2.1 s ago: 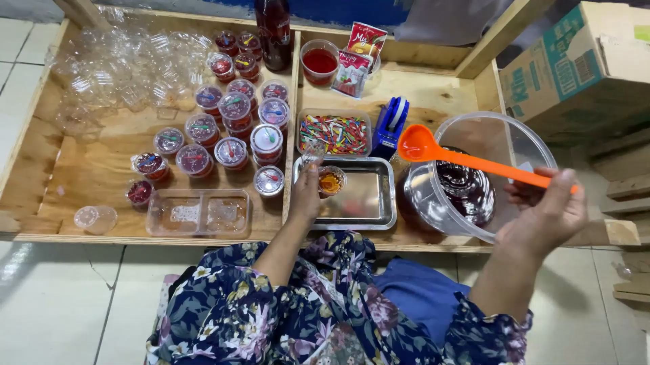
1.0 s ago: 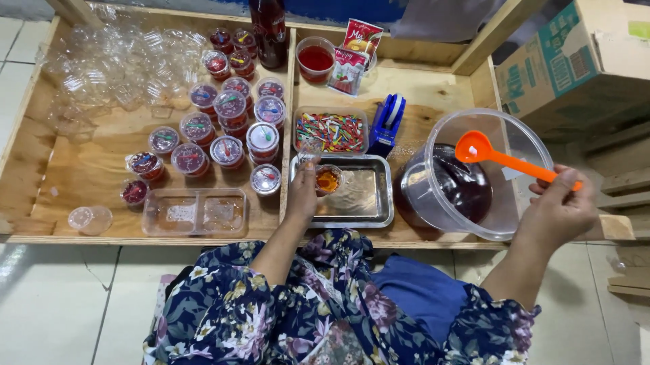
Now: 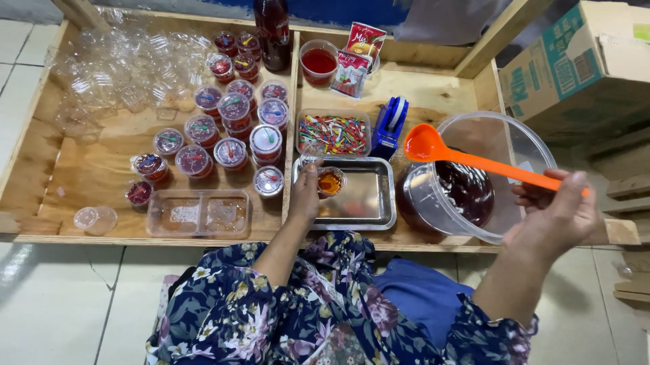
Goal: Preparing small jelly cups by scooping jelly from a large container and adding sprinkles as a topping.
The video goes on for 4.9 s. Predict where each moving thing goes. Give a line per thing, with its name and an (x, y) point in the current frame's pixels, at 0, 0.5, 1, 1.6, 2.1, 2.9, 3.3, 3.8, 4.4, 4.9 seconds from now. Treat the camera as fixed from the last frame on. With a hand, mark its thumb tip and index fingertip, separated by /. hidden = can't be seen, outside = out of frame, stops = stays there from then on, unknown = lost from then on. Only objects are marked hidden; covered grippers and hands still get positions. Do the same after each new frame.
orange plastic ladle: (475, 162) (366, 171) (521, 151) (493, 174) (467, 162) (372, 183) (349, 188) stops
small clear lidded jelly cup: (329, 182) (329, 184) (330, 184) (329, 183) (328, 182) (326, 190) (330, 192) (335, 199) stops
left hand: (310, 166)/(323, 161) (312, 166)/(323, 163) (310, 167)/(328, 168) (308, 165)/(326, 166) (307, 165)/(325, 166) (303, 172)/(319, 173) (307, 178)/(317, 178) (323, 182)/(333, 181) (326, 195)/(328, 189) (332, 207)/(327, 195)
right hand: (581, 173)/(551, 175) (412, 176)/(401, 175) (607, 182)/(587, 176) (556, 173)/(543, 173) (568, 169)/(541, 172) (415, 175)/(409, 177) (378, 198)/(388, 187) (347, 191)/(345, 186) (338, 202)/(339, 198) (341, 200)/(342, 196)

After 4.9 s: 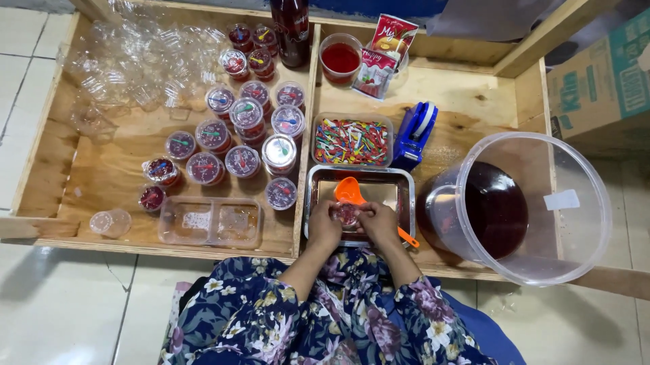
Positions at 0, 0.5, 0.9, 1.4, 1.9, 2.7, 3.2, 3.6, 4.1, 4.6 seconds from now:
left hand: (344, 221)/(340, 208) (335, 213)/(333, 205) (342, 216)/(339, 210) (344, 217)/(340, 211) (341, 219)/(343, 214) (341, 219)/(342, 214) (344, 221)/(341, 215) (342, 219)/(338, 211) (333, 225)/(331, 217) (336, 157)/(339, 157)
right hand: (354, 215)/(355, 210) (356, 215)/(355, 210) (357, 215)/(355, 212) (358, 214)/(357, 213) (356, 216)/(355, 212) (352, 209)/(356, 215) (351, 222)/(356, 217) (356, 220)/(355, 208) (353, 209)/(352, 200) (363, 161)/(363, 154)

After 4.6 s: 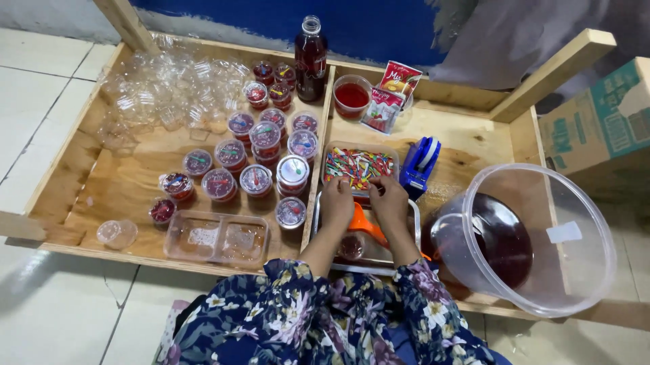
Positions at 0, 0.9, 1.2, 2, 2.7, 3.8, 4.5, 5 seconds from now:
left hand: (345, 181)/(348, 181) (347, 165)/(347, 158) (355, 167)/(359, 162) (344, 242)/(347, 239) (338, 241)/(343, 234) (405, 189)/(406, 180) (398, 195)/(400, 200) (363, 206)/(359, 202)
right hand: (370, 187)/(370, 180) (362, 167)/(363, 164) (366, 169)/(367, 162) (356, 233)/(357, 229) (365, 227)/(364, 225) (416, 183)/(418, 184) (405, 204)/(406, 206) (362, 212)/(363, 210)

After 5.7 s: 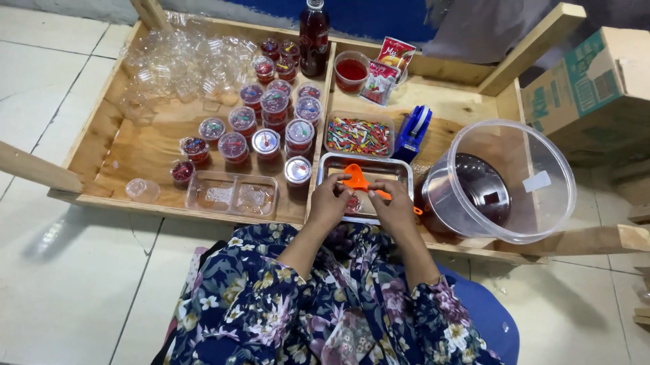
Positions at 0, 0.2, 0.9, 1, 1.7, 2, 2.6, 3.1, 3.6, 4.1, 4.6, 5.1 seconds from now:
small clear lidded jelly cup: (351, 204) (351, 204) (352, 201) (352, 204) (349, 202) (350, 201) (357, 202) (330, 188) (207, 173) (176, 170) stops
left hand: (352, 192)/(350, 178) (359, 196)/(353, 169) (341, 196)/(341, 189) (343, 197)/(340, 190) (350, 203)/(347, 196) (350, 202)/(347, 196) (351, 198)/(351, 192) (323, 187)/(323, 176) (197, 173)/(204, 162) (169, 168)/(170, 157) (153, 169)/(152, 158) (183, 100)/(184, 92)
right hand: (370, 193)/(370, 188) (362, 189)/(364, 180) (357, 196)/(358, 196) (356, 196)/(355, 198) (354, 194)/(354, 192) (353, 196)/(357, 191) (357, 197)/(360, 193) (335, 182)/(338, 176) (218, 167)/(222, 160) (185, 173)/(182, 164) (193, 167)/(190, 160) (220, 83)/(218, 79)

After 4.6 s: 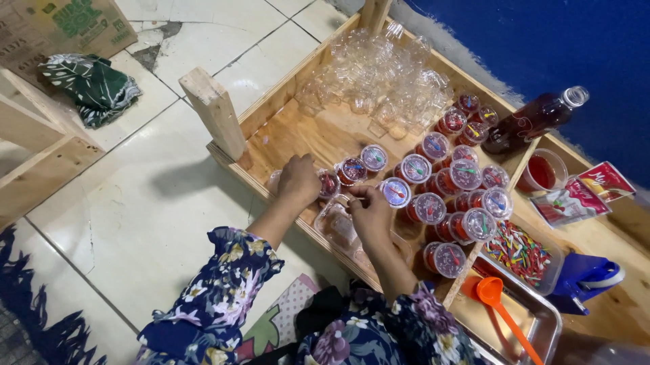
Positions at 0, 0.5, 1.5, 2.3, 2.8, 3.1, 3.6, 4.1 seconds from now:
orange plastic ladle: (507, 318) (507, 318) (507, 318) (494, 310) (492, 312) (523, 318) outside outside
small clear lidded jelly cup: hidden hidden (454, 149) (484, 311) (498, 308) (496, 304) stops
left hand: (311, 178)/(311, 163) (375, 125)/(377, 115) (455, 111)/(447, 129) (485, 283)/(492, 288) (505, 275)/(513, 283) (499, 272)/(510, 279) stops
right hand: (352, 200)/(351, 189) (415, 123)/(414, 117) (459, 160)/(461, 153) (524, 357)/(527, 347) (518, 358)/(525, 352) (548, 355)/(546, 351) outside outside

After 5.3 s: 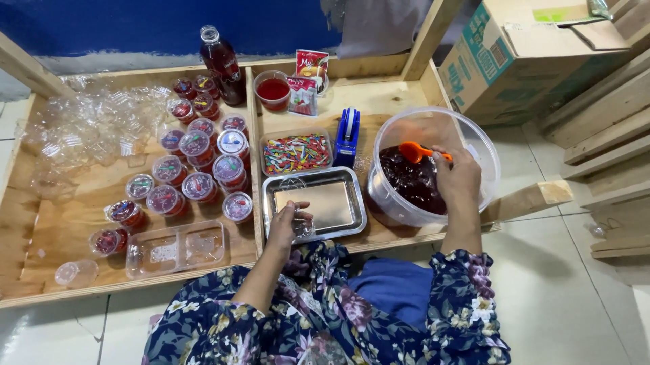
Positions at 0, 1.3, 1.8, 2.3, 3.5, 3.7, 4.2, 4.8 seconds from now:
orange plastic ladle: (427, 152) (433, 153) (424, 183) (417, 170) (367, 163) (333, 176) (329, 178) (443, 156)
small clear lidded jelly cup: (302, 226) (284, 212) (286, 211) (287, 206) (288, 196) (288, 200) (287, 201) (292, 201)
left hand: (291, 201)/(307, 203) (266, 190)/(286, 189) (267, 193)/(282, 189) (270, 194)/(283, 188) (273, 189)/(281, 178) (270, 189)/(280, 179) (271, 190)/(281, 181) (278, 194)/(288, 185)
right hand: (435, 155)/(435, 147) (443, 150)/(445, 144) (425, 178)/(427, 179) (438, 156)/(437, 158) (425, 149)/(409, 158) (377, 161)/(365, 169) (376, 164)/(363, 170) (479, 148)/(470, 152)

